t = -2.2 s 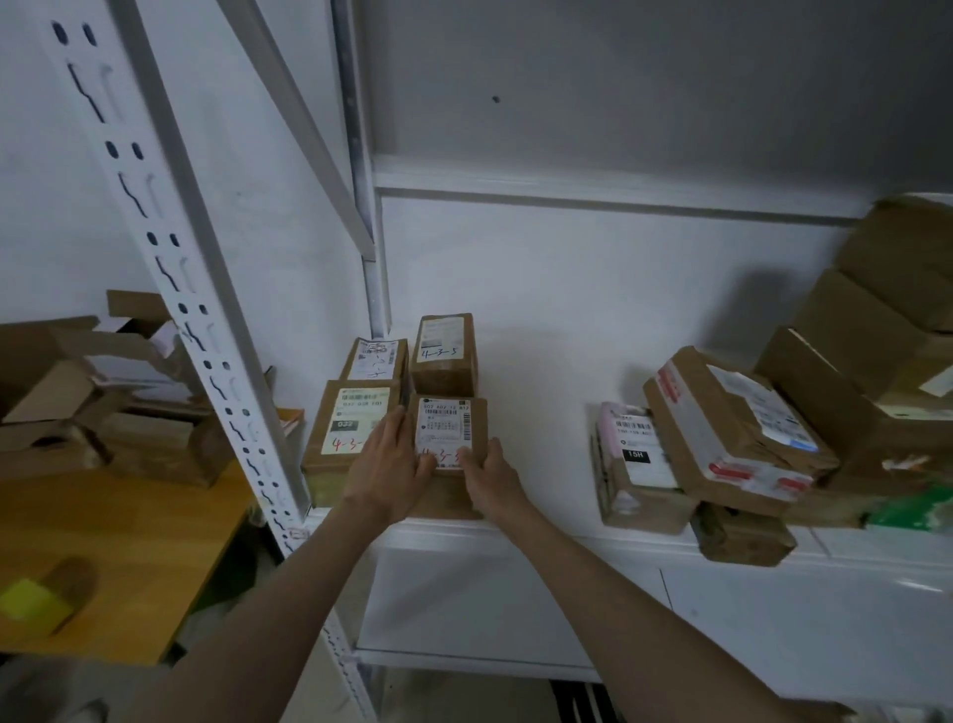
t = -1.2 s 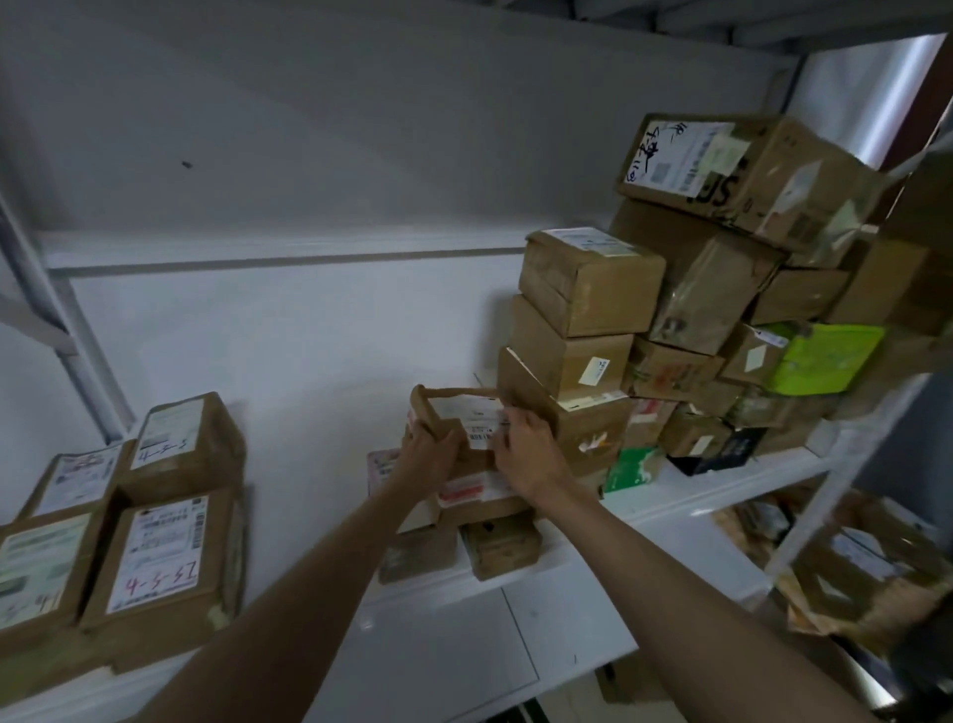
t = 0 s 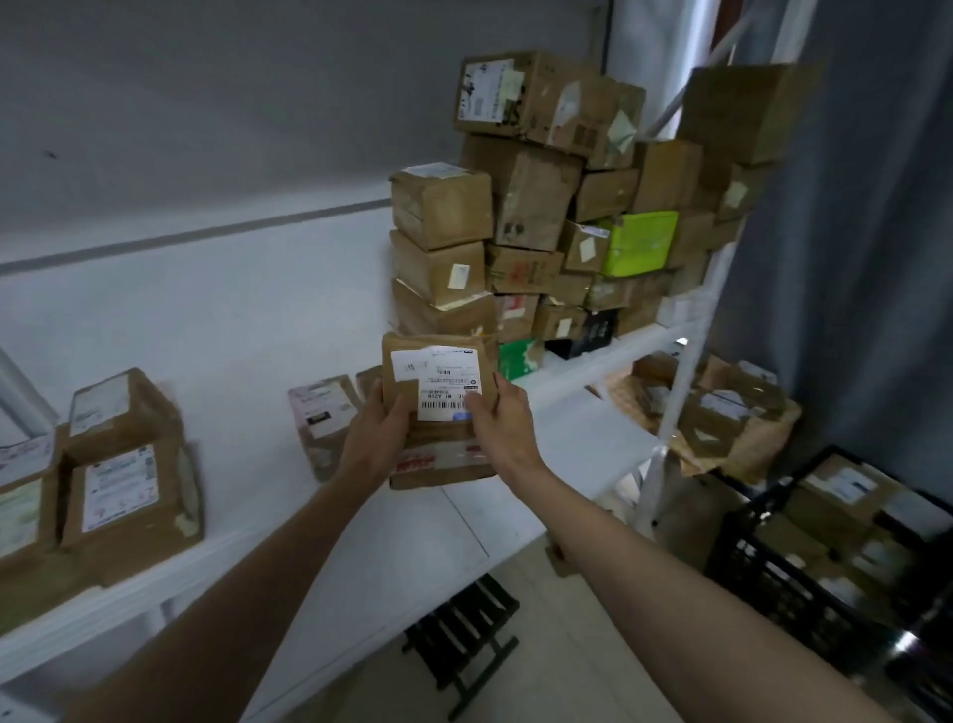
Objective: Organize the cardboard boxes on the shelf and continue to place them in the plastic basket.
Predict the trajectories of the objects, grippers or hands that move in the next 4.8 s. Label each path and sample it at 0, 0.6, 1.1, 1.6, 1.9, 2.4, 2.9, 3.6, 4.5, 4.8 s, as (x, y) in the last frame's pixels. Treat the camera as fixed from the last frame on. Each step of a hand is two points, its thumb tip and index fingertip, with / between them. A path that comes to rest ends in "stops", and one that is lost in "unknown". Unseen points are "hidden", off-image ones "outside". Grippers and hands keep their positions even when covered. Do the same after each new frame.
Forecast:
brown box with red and white tape: (439, 405) (849, 511) outside outside outside outside outside hidden hidden hidden
left hand: (413, 379)/(412, 378) (842, 475)/(820, 470) outside outside outside outside outside (946, 357)/(906, 336) (570, 396)/(512, 376) (452, 365)/(409, 357)
right hand: (464, 394)/(470, 374) (909, 504)/(923, 493) outside outside outside outside outside outside (607, 367)/(588, 330) (493, 346)/(480, 316)

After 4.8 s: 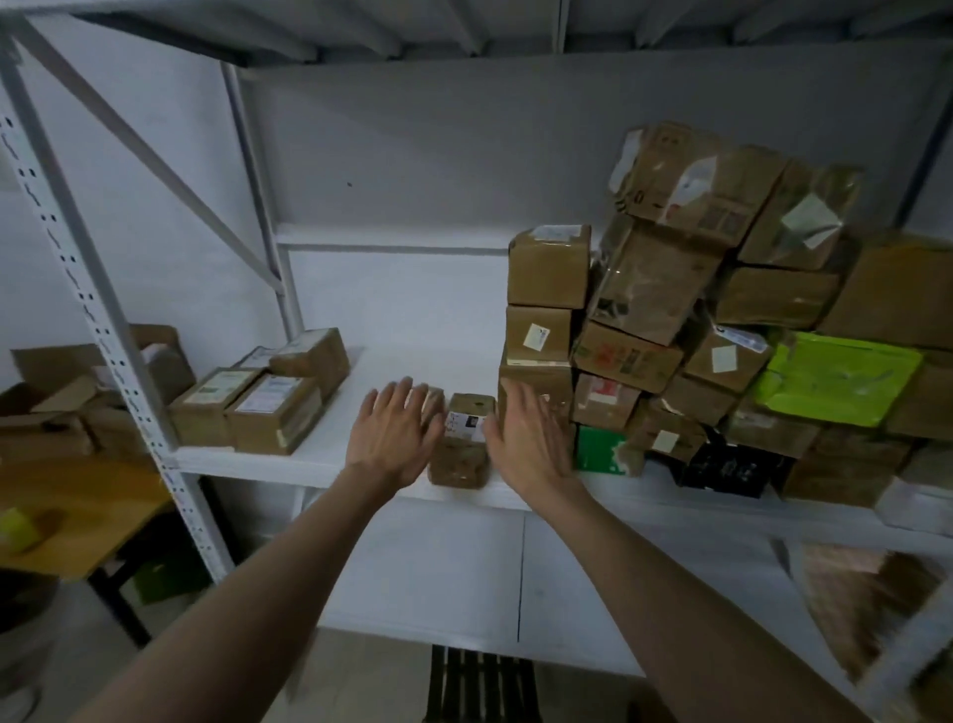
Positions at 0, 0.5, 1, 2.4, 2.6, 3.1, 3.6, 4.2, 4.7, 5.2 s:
small box with pink and white label: (404, 421) (404, 421) (399, 416) (353, 367) stops
narrow brown box marked 2-1-3: (463, 438) (463, 438) (463, 438) (463, 438) (463, 438) (460, 428) (455, 429) (331, 431) (321, 420) (301, 441)
left hand: (440, 410)/(424, 388) (380, 408)/(366, 391) (391, 407)/(378, 399) (355, 375)/(341, 351) (366, 361)/(362, 358) (455, 425)/(448, 424) (444, 445)/(444, 441) (323, 444)/(315, 435) (323, 439)/(313, 416) (345, 373)/(346, 357)
right hand: (491, 411)/(504, 379) (439, 414)/(452, 394) (418, 408)/(430, 407) (370, 359)/(387, 363) (398, 358)/(413, 359) (467, 428)/(473, 413) (464, 444)/(474, 434) (349, 446)/(354, 436) (332, 445)/(341, 430) (369, 386)/(392, 371)

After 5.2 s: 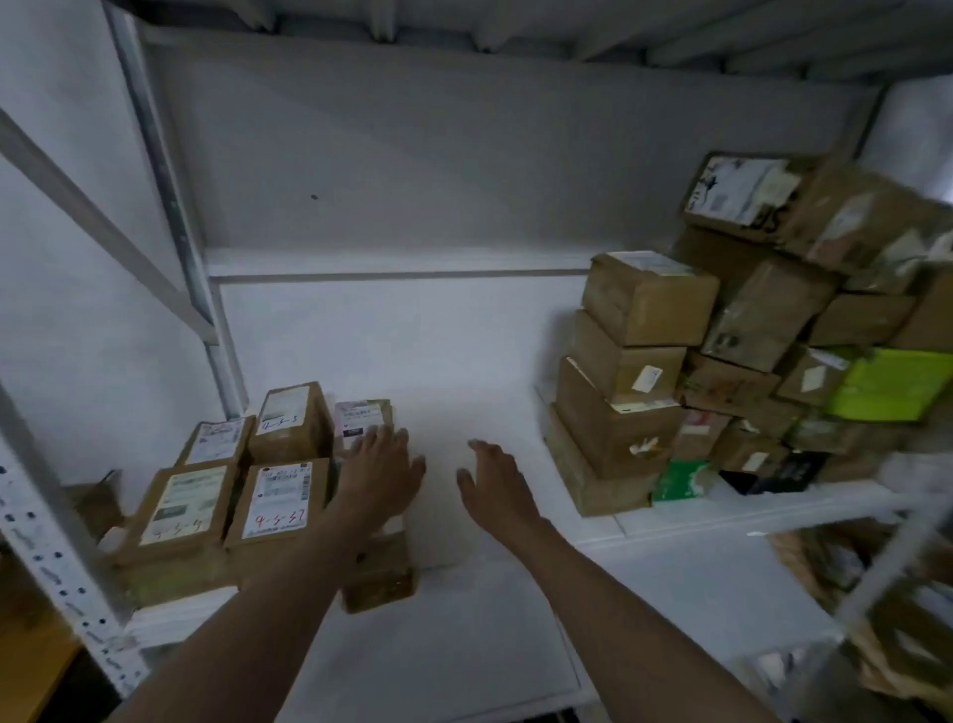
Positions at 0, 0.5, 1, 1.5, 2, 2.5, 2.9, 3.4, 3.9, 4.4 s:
brown box with white label and yellow note: (649, 298) (649, 298) (643, 304) (631, 293) (627, 296) (832, 453) outside outside outside outside
left hand: (421, 454)/(402, 429) (579, 323)/(551, 317) (640, 246)/(604, 260) (634, 258)/(626, 280) (609, 263)/(608, 281) (850, 428)/(816, 436) outside outside outside outside
right hand: (462, 466)/(472, 438) (654, 344)/(664, 330) (719, 264)/(723, 246) (706, 259)/(693, 259) (677, 277)/(689, 276) (938, 471)/outside outside outside outside outside

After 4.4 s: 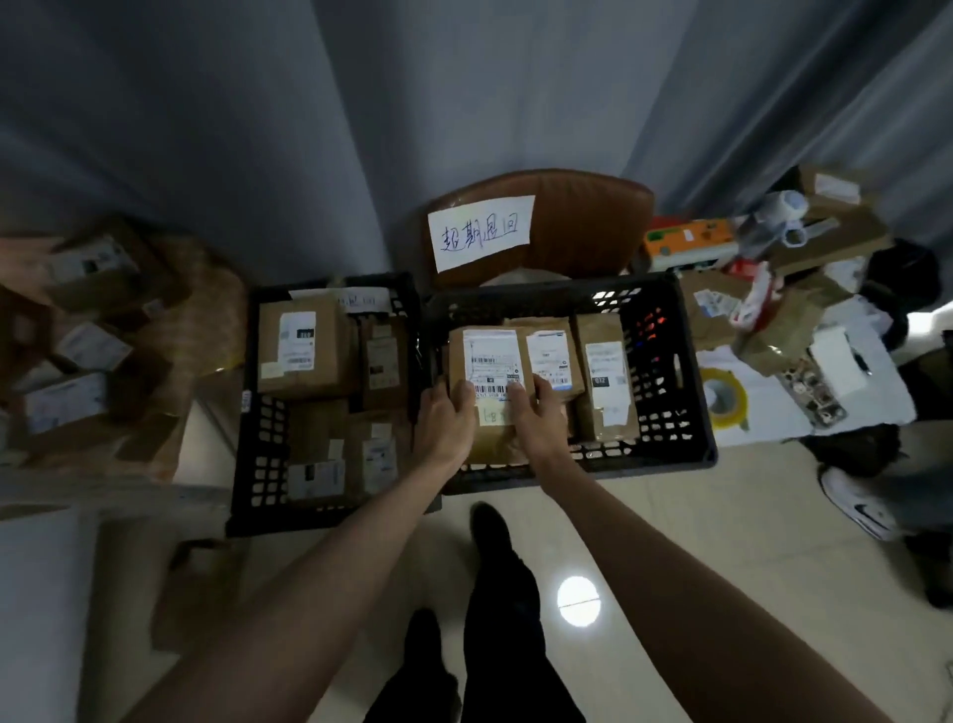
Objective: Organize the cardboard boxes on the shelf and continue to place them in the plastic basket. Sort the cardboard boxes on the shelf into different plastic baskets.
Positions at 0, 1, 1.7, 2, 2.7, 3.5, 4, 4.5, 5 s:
brown box with white label and yellow note: (490, 388) (477, 350) hidden hidden hidden hidden hidden hidden hidden
left hand: (469, 372)/(456, 379) (464, 365)/(441, 343) (174, 269)/(140, 264) outside unknown
right hand: (507, 378)/(519, 378) (501, 363)/(506, 344) (240, 233)/(231, 202) outside unknown

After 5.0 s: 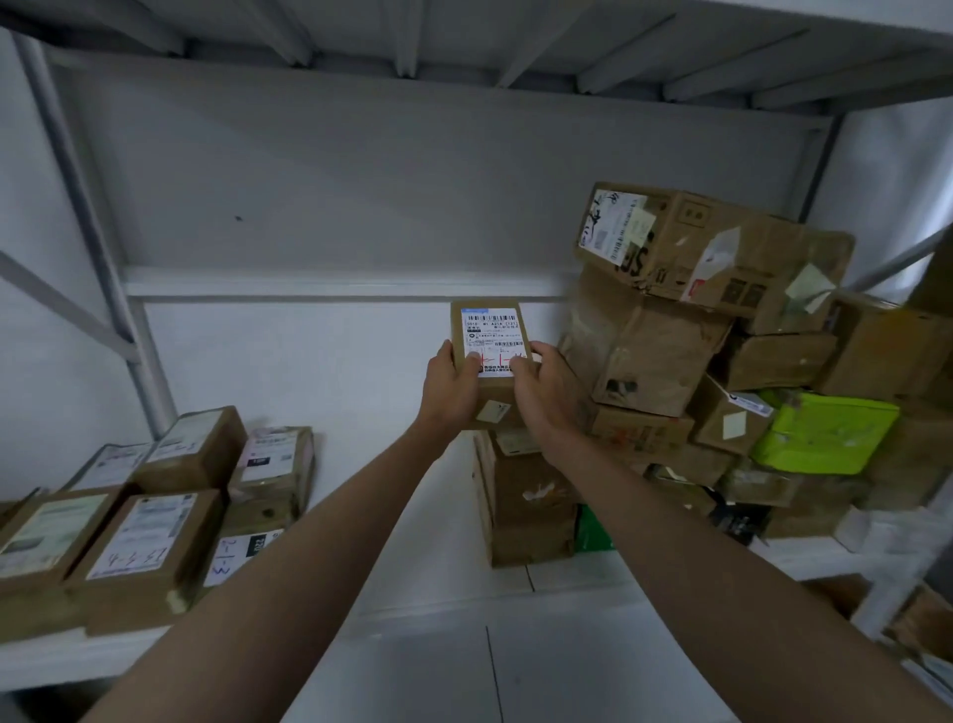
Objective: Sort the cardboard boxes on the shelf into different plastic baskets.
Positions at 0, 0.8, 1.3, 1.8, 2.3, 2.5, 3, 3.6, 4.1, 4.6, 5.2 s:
small brown box with blue-topped label and side sticker: (491, 358) (318, 441) (267, 420) (266, 429) (262, 429) (262, 429) (262, 429) (262, 429) (262, 429) (262, 429) hidden
long brown box with large barcode label: (526, 477) (526, 477) (526, 477) (526, 477) (526, 477) (526, 477) (516, 444) (499, 450) (487, 450) (482, 502) outside
left hand: (470, 351)/(470, 341) (300, 436)/(306, 433) (243, 404)/(245, 413) (243, 418)/(236, 417) (345, 379)/(341, 360) (411, 388)/(404, 370) (509, 434)/(486, 425) (479, 429)/(483, 448) (462, 448)/(469, 465) (450, 500)/(459, 506) outside
right hand: (523, 360)/(527, 350) (340, 440)/(344, 428) (274, 410)/(283, 411) (268, 407)/(292, 395) (382, 377)/(400, 361) (456, 385)/(469, 370) (525, 439)/(528, 434) (515, 433)/(533, 424) (498, 442)/(510, 440) (511, 509)/(513, 489) outside

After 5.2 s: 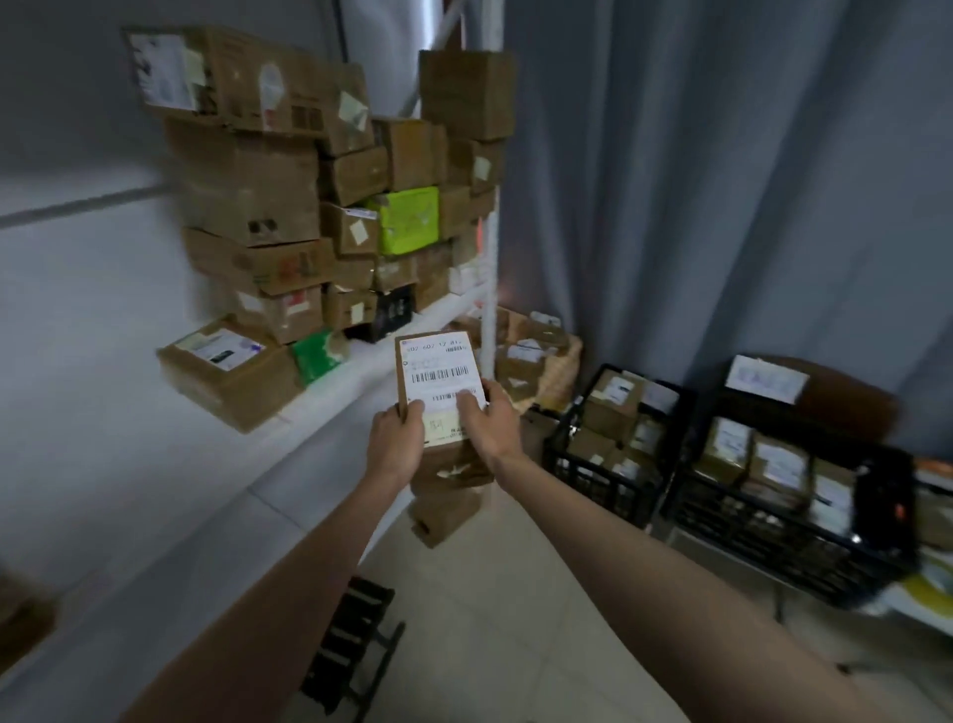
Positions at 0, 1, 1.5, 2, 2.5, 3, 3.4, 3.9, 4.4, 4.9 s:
long brown box with large barcode label: (442, 402) (708, 369) (690, 361) (669, 376) (662, 405) (661, 408) (660, 398) (660, 398) (660, 398) hidden
left hand: (416, 399)/(426, 411) (700, 349)/(682, 369) (677, 351)/(679, 362) (657, 371)/(654, 378) (653, 401)/(647, 408) (653, 413)/(643, 401) (664, 356)/(658, 358) (665, 258)/(653, 259) (622, 232)/(604, 233) (560, 204)/(526, 206)
right hand: (462, 389)/(464, 382) (725, 357)/(722, 368) (702, 352)/(705, 368) (677, 377)/(681, 388) (670, 404)/(670, 412) (666, 418)/(675, 417) (678, 361)/(683, 357) (681, 264)/(687, 254) (643, 216)/(638, 212) (571, 203)/(558, 188)

